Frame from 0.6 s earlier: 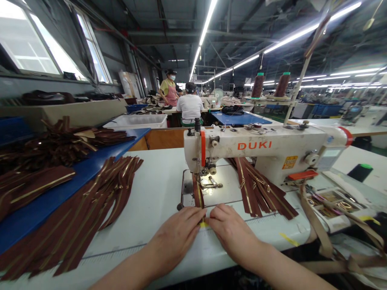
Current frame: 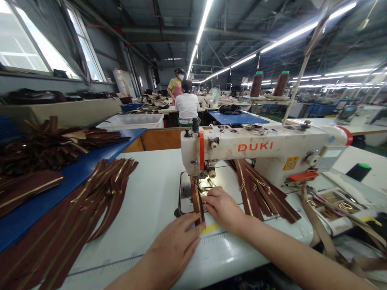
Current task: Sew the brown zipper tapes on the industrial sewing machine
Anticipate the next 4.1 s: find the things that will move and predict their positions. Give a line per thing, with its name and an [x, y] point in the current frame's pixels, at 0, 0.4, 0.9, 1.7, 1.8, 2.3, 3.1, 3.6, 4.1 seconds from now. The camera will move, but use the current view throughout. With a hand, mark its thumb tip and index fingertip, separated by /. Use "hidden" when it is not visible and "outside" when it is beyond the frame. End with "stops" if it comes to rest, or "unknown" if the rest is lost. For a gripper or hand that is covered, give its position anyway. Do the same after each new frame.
brown zipper tape with gold teeth: [197, 199] [197, 199] [197, 198] [195, 187] [195, 186] [194, 183] [194, 181] [192, 181] [184, 196]
left hand: [195, 238]/[208, 228] [196, 238]/[207, 227] [196, 239]/[208, 228] [197, 215]/[204, 207] [197, 213]/[203, 204] [197, 212]/[199, 195] [195, 201]/[197, 189] [192, 200]/[194, 193] [180, 208]/[194, 205]
right hand: [205, 204]/[203, 206] [203, 208]/[204, 212] [202, 212]/[202, 213] [200, 199]/[204, 202] stops

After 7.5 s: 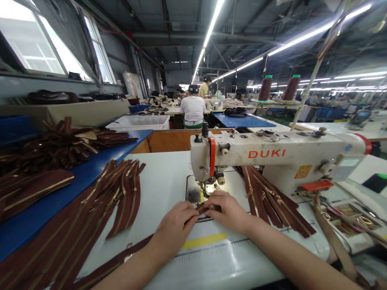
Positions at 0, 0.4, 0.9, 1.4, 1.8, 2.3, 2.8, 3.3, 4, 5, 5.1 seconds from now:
brown zipper tape with gold teeth: [138, 247] [138, 247] [140, 246] [141, 246] [138, 250] [198, 262] [198, 253] [206, 251] [206, 247] [207, 251] [206, 251]
left hand: [196, 214]/[200, 219] [195, 214]/[200, 218] [193, 214]/[202, 215] [190, 219]/[203, 214] [192, 219]/[202, 215] [198, 222]/[207, 223] [189, 226]/[207, 218] [199, 214]/[208, 207] [201, 206]/[210, 200] stops
right hand: [206, 212]/[203, 211] [206, 207]/[204, 211] [207, 205]/[206, 211] [207, 204]/[206, 209] [206, 204]/[206, 207] [204, 204]/[205, 206] [206, 200]/[204, 202] [208, 214]/[206, 217] [209, 208]/[210, 210] [210, 208]/[207, 208] [210, 208]/[207, 207]

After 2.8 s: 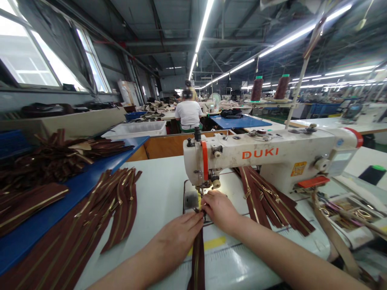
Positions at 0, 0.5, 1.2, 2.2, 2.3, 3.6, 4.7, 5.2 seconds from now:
brown zipper tape with gold teeth: [198, 262] [206, 259] [206, 254] [207, 258] [206, 259] [221, 271] [218, 267] [216, 266]
left hand: [188, 233]/[206, 224] [198, 220]/[206, 212] [200, 212]/[208, 205] [197, 212]/[207, 206] [197, 212]/[207, 206] [220, 274]/[227, 255] [215, 267]/[227, 262] [207, 240]/[216, 241]
right hand: [204, 205]/[202, 207] [206, 219]/[205, 223] [207, 213]/[208, 215] [208, 213]/[205, 213] [208, 213]/[205, 212] [223, 239]/[214, 244] [217, 250]/[214, 248] [222, 247]/[215, 242]

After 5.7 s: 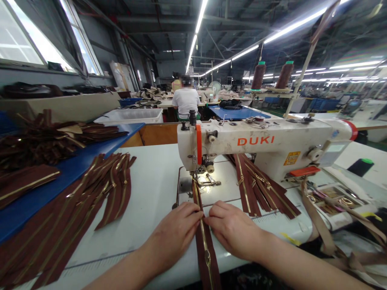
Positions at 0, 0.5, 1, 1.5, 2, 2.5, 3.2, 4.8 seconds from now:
brown zipper tape with gold teeth: [206, 243] [205, 241] [202, 237] [201, 225] [197, 211] [194, 209] [176, 228] [49, 214]
brown zipper tape with gold teeth: [246, 186] [246, 186] [246, 186] [246, 186] [246, 186] [246, 186] [246, 186] [244, 178]
left hand: [197, 223]/[206, 221] [195, 223]/[206, 218] [195, 223]/[206, 216] [195, 208]/[203, 204] [194, 199]/[200, 192] [193, 198]/[199, 193] [171, 273]/[181, 233] [161, 209]/[164, 198]
right hand: [211, 227]/[206, 228] [210, 228]/[204, 224] [209, 228]/[204, 224] [206, 212]/[204, 211] [203, 196]/[200, 195] [206, 193]/[201, 194] [206, 197]/[200, 200] [250, 189]/[246, 185]

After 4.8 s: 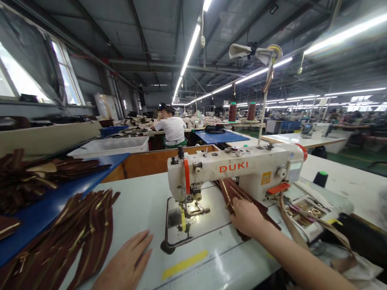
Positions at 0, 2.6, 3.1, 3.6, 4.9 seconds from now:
brown zipper tape with gold teeth: [233, 203] [165, 257] [179, 241] [181, 235] [183, 233]
left hand: [150, 251]/[154, 238] [161, 242]/[169, 243] [176, 200]/[175, 201] [181, 236]/[186, 225] [182, 233]/[185, 220]
right hand: [239, 213]/[235, 210] outside [187, 248]/[187, 253] [188, 239]/[189, 243] [194, 235]/[188, 239]

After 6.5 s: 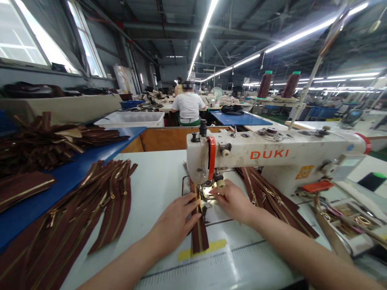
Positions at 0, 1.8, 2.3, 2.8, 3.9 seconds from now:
left hand: [198, 214]/[202, 203] [204, 213]/[205, 201] [204, 216]/[206, 204] [205, 237]/[209, 221] [205, 216]/[207, 208]

